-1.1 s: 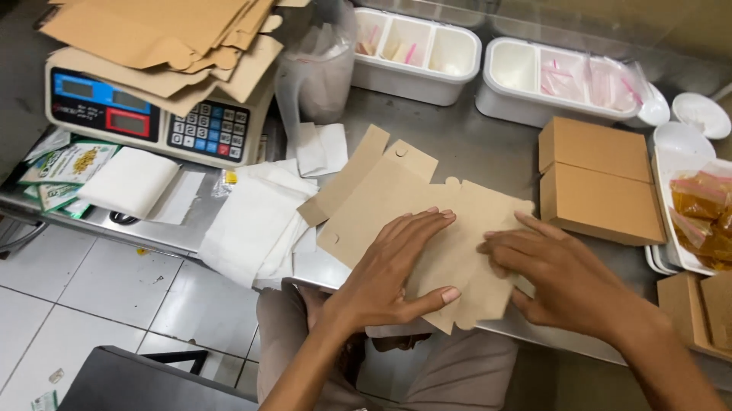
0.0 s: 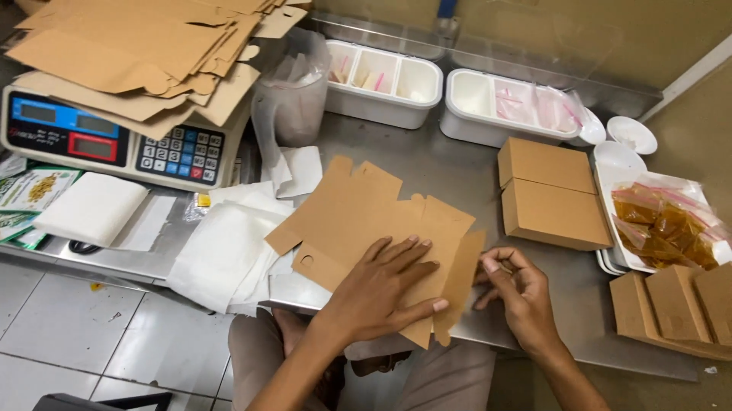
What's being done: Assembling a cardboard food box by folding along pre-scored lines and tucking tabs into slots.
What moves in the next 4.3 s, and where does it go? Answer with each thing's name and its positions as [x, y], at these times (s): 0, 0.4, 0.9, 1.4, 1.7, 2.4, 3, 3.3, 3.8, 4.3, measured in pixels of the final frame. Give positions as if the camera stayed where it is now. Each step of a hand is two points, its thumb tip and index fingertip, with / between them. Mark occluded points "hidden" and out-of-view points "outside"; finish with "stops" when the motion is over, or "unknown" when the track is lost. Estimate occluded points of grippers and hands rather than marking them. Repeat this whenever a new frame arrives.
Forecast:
left hand: [442, 307]/[435, 268] [438, 298]/[440, 254] [429, 279]/[440, 250] [426, 274]/[437, 247] [424, 276]/[434, 249] [424, 272]/[435, 247] [423, 274]/[435, 248] [423, 276]/[434, 249] [420, 278]/[430, 251] [419, 277]/[429, 252]
right hand: [488, 263]/[481, 263] [448, 281]/[441, 257] [450, 252]/[464, 238] [433, 298]/[446, 217] [438, 295]/[447, 216] [454, 248]/[458, 210] [457, 243]/[459, 212] [447, 260]/[456, 213] [435, 301]/[450, 209] [437, 292]/[453, 207]

